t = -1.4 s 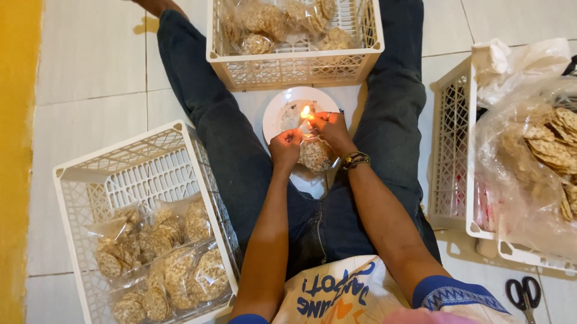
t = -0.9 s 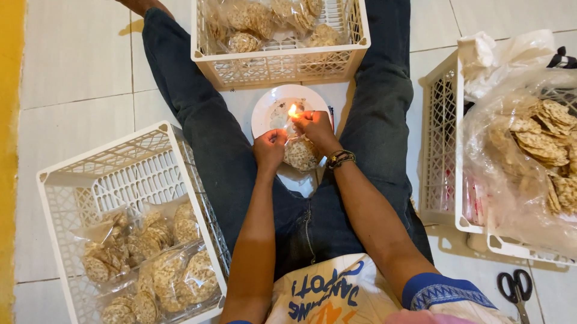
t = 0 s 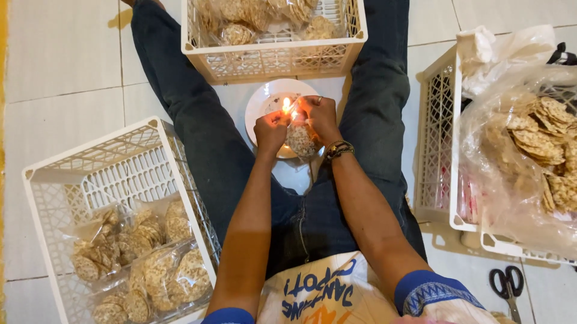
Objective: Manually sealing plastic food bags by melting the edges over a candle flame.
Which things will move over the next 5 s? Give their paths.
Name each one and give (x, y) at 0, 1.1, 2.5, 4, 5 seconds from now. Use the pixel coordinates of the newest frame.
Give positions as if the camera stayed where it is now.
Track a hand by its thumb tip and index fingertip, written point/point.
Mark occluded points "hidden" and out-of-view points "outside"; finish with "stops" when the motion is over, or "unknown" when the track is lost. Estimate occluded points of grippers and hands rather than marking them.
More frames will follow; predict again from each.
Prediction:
left hand: (287, 117)/(286, 116) (291, 115)/(290, 115) (290, 115)/(289, 114) (288, 119)/(287, 116) (285, 136)/(287, 136)
right hand: (301, 100)/(298, 106) (301, 93)/(299, 94) (303, 91)/(300, 95) (304, 92)/(301, 93) (296, 105)/(293, 109)

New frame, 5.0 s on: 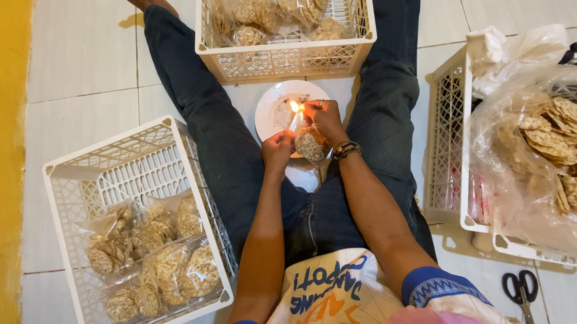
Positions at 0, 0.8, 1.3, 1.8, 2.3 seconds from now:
right hand: (304, 105)/(300, 109) (300, 115)/(299, 124) (305, 115)/(304, 116) (297, 129)/(297, 122) (296, 129)/(295, 127)

